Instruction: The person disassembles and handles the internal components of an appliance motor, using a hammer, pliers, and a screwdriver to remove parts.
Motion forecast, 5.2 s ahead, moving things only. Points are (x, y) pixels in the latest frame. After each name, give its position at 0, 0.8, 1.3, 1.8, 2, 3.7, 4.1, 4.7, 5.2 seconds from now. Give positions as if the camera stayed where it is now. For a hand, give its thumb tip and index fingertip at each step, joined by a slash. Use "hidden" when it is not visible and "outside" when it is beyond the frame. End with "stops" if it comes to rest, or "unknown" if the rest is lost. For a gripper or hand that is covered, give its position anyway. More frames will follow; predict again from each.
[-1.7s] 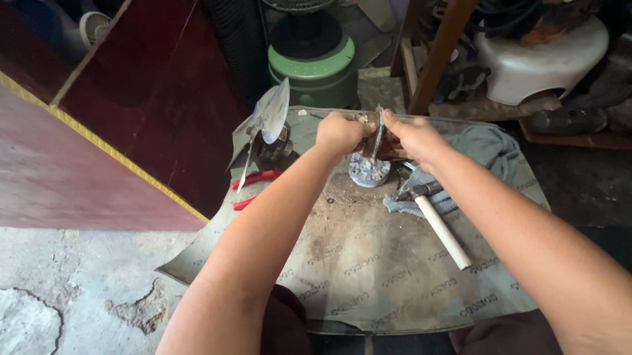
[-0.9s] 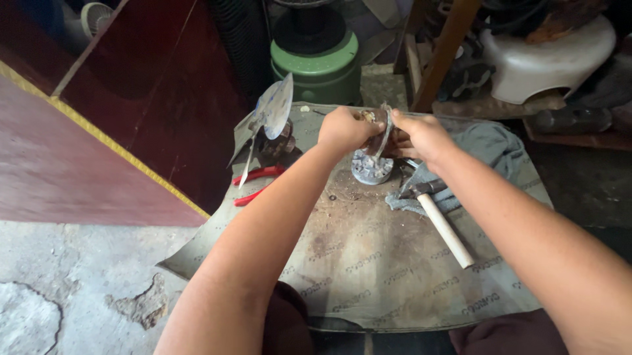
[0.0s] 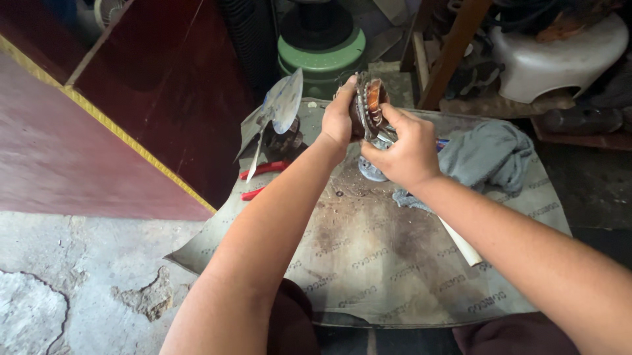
motor stator with copper windings: (368, 108) (362, 120) (358, 114) (352, 113) (353, 108) (361, 114) (349, 113) (384, 120) (377, 110)
hammer with pale wooden handle: (455, 235) (446, 217) (435, 150) (426, 143) (479, 82) (413, 169) (435, 165) (436, 199) (436, 199)
left hand: (351, 80)/(369, 91) (377, 131)/(352, 95) (371, 106)/(348, 91) (366, 100)/(342, 94) (367, 97)/(341, 87) (370, 104)/(353, 91) (354, 95)/(343, 88) (386, 112)/(380, 90) (376, 97)/(371, 80)
right hand: (364, 140)/(374, 113) (431, 214)/(448, 210) (418, 159)/(417, 160) (414, 119)/(416, 148) (482, 87)/(454, 114) (400, 146)/(414, 171) (426, 173)/(437, 170) (393, 127)/(378, 132) (403, 119)/(383, 119)

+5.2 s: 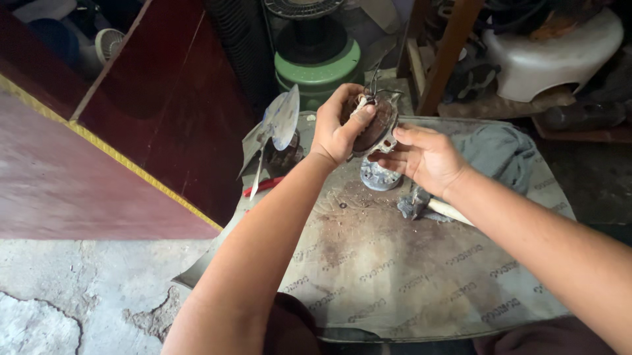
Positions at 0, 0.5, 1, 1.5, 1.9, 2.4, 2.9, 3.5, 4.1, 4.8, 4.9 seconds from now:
motor stator with copper windings: (372, 122) (376, 124) (391, 113) (395, 120) (351, 116) (351, 126) (352, 127) (353, 123) (354, 120) (363, 133) (358, 138)
hammer with pale wooden handle: (442, 208) (442, 208) (442, 208) (442, 208) (441, 209) (442, 192) (435, 165) (459, 133) (580, 76) (475, 126) (427, 184)
left hand: (370, 110)/(365, 93) (371, 108)/(369, 94) (398, 117)/(386, 81) (390, 100)/(376, 96) (359, 102)/(337, 101) (362, 121)/(340, 110) (365, 123)/(345, 97) (362, 113)/(349, 99) (360, 116)/(346, 97) (365, 135)/(362, 120) (363, 146)/(360, 125)
right hand: (399, 130)/(379, 130) (398, 123)/(376, 128) (392, 149)/(398, 108) (378, 159)/(405, 101) (435, 219)/(440, 202) (418, 185)/(436, 194) (420, 132)/(421, 154) (447, 108)/(442, 137) (566, 65)/(503, 98) (437, 133)/(432, 153) (401, 162)/(414, 183)

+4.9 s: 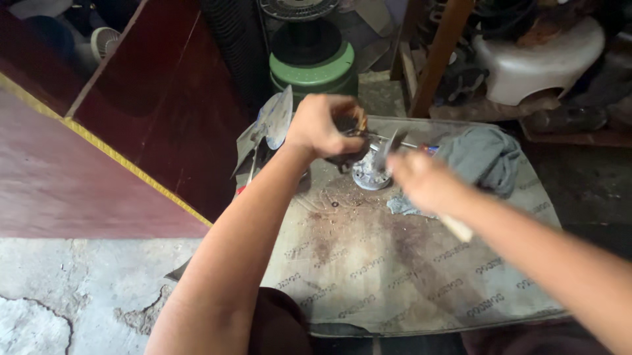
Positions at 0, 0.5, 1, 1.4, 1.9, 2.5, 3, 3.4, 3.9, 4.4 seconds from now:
motor stator with copper windings: (351, 135) (346, 134) (347, 129) (356, 127) (363, 122) (369, 125) (367, 125) (367, 126) (363, 123) (349, 149)
hammer with pale wooden handle: (417, 180) (418, 188) (426, 208) (428, 182) (422, 214) stops
left hand: (355, 144)/(353, 123) (348, 141)/(349, 124) (350, 132)/(345, 115) (356, 113)/(352, 100) (349, 90)/(361, 98) (346, 89)/(368, 101) (344, 91)/(361, 106) (344, 87)/(367, 111) (347, 89)/(369, 115) (351, 117)/(338, 145)
right hand: (393, 160)/(406, 181) (389, 162)/(406, 189) (398, 183)/(414, 200) (419, 185)/(431, 184) (373, 149)/(369, 142) (380, 140)/(378, 133) (376, 142)/(375, 137) (377, 141)/(375, 140) (364, 150)/(364, 142) (366, 164)/(358, 165)

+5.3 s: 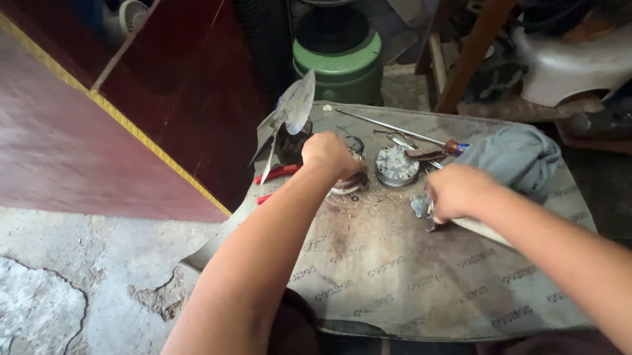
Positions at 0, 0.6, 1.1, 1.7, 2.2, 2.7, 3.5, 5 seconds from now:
motor stator with copper windings: (349, 172) (352, 170) (347, 169) (350, 157) (354, 153) (361, 157) stops
hammer with pale wooden handle: (464, 221) (450, 203) (413, 195) (411, 215) (409, 201) (435, 153) (429, 112) (451, 94)
left hand: (365, 168)/(336, 162) (349, 196)/(344, 151) (341, 196)/(344, 149) (368, 121)/(350, 123) (354, 145)/(358, 117) (352, 149)/(351, 135) (349, 155)/(347, 142) (343, 154)/(345, 139)
right hand: (440, 222)/(438, 204) (450, 216)/(451, 204) (400, 199)/(410, 196) (418, 230)/(406, 216) (407, 217)/(409, 206) (424, 149)/(429, 165) (421, 126)/(418, 131) (450, 106)/(438, 90)

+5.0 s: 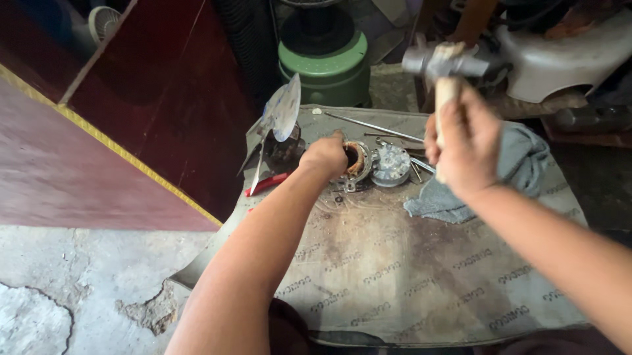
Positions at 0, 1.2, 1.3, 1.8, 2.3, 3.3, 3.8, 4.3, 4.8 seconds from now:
hammer with pale wooden handle: (446, 99) (426, 162) (427, 162) (424, 165) (406, 215) (415, 215) stops
small brown wire brush: (416, 152) (416, 152) (416, 152) (416, 152) (416, 152) (416, 147) (398, 159) (392, 152) (381, 167)
left hand: (336, 158)/(337, 143) (355, 148)/(342, 138) (349, 151)/(333, 143) (337, 156)/(351, 132) (372, 165)/(360, 137) (361, 177)/(362, 145) (374, 186)/(377, 140) (359, 207)/(386, 179) (371, 209)/(383, 188)
right hand: (445, 109)/(431, 93) (417, 160)/(415, 160) (415, 161)/(413, 162) (412, 168)/(413, 157) (418, 221)/(411, 212) (429, 157)/(426, 141) (405, 172)/(393, 159) (408, 155)/(393, 151) (395, 163)/(382, 159)

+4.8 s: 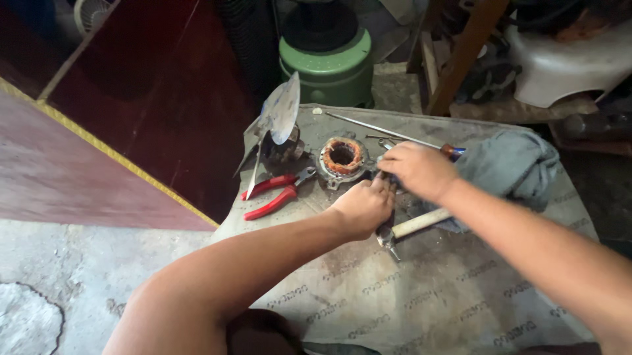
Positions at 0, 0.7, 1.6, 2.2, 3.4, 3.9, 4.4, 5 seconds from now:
small brown wire brush: (383, 171) (390, 163) (391, 160) (392, 159) (402, 153) hidden hidden hidden
left hand: (372, 215)/(384, 193) (371, 214)/(389, 187) (364, 217)/(389, 181) (378, 214)/(402, 184) (375, 214)/(389, 188) (386, 203)/(387, 195) (385, 206)/(382, 198) (379, 204)/(383, 194)
right hand: (398, 167)/(383, 162) (406, 160)/(393, 155) (408, 158)/(395, 156) (403, 157)/(390, 155) (411, 155)/(402, 150) (399, 168)/(388, 166) stops

